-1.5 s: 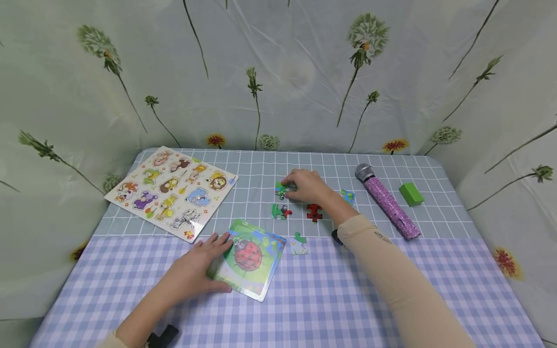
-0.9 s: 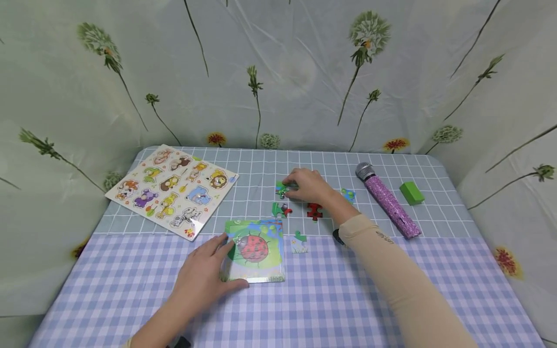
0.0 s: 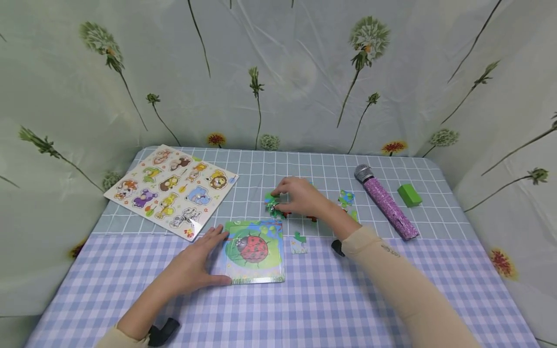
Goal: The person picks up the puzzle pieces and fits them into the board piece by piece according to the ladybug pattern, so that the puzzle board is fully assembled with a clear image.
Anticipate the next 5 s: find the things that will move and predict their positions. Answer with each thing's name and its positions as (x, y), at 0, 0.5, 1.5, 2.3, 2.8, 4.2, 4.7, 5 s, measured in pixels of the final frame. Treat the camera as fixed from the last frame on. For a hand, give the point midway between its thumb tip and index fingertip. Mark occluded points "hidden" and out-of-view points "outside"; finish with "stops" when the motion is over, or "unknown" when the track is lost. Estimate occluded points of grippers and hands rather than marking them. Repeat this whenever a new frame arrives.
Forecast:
green corner puzzle piece: (272, 201) (254, 222) (239, 234) (235, 232) stops
right hand: (270, 203) (254, 223) (239, 237) (234, 238) (234, 238) (302, 191) stops

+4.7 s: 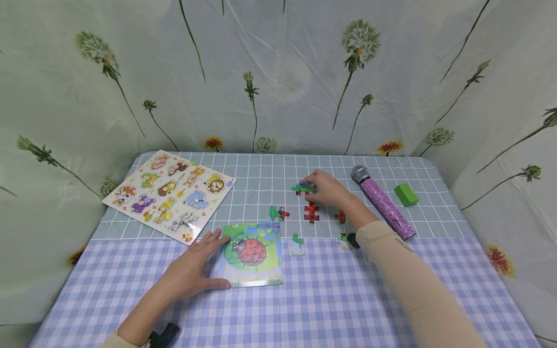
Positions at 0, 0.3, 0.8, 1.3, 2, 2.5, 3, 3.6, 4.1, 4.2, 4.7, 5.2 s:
blue and green edge puzzle piece: (303, 189) (303, 188) (303, 189) (302, 189) (290, 197) (276, 215) (261, 230) (256, 233) stops
right hand: (300, 191) (301, 190) (302, 192) (301, 190) (288, 199) (273, 218) (257, 234) (248, 239) (247, 240) (247, 240) (246, 241) (255, 228)

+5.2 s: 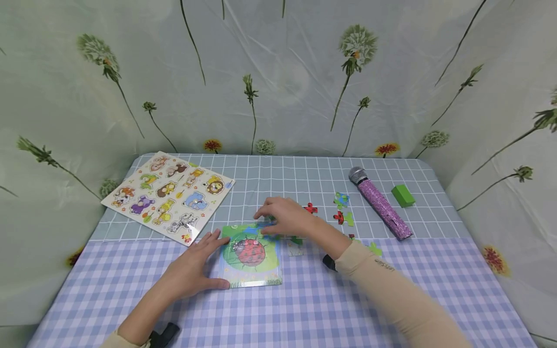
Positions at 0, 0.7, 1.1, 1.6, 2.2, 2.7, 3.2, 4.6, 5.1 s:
blue and green corner puzzle piece: (341, 199) hidden hidden (341, 198) (341, 200) (340, 200) (341, 200) (320, 202) (299, 212)
right hand: (254, 228) (298, 196) (323, 194) (332, 197) (334, 201) (334, 200) (335, 201) (318, 203) (297, 212)

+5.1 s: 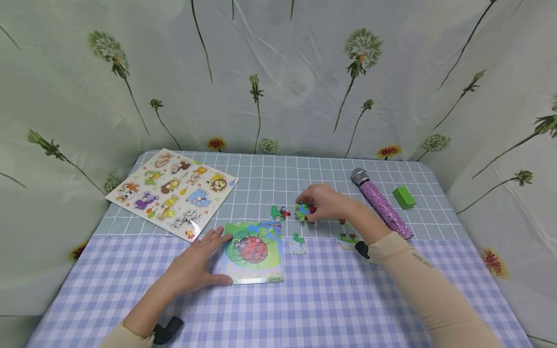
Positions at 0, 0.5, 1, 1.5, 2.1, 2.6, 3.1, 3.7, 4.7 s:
blue and green corner puzzle piece: (302, 211) (284, 226) (273, 235) stops
right hand: (300, 211) (283, 226) (272, 236) (267, 236) (266, 237) (264, 237) (268, 224) (277, 215) (277, 215)

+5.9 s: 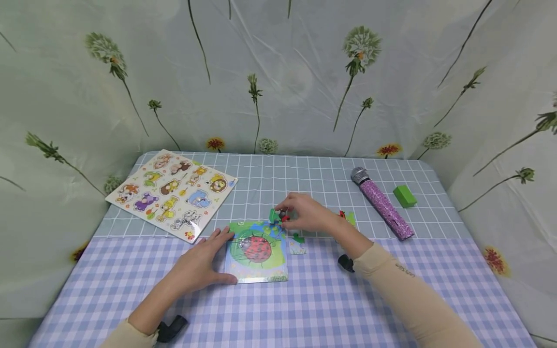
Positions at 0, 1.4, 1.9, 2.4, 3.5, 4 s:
green and red puzzle piece: (279, 216) (246, 247) (242, 250) stops
right hand: (275, 219) (242, 252) (237, 254) (237, 253) (236, 255) (246, 248)

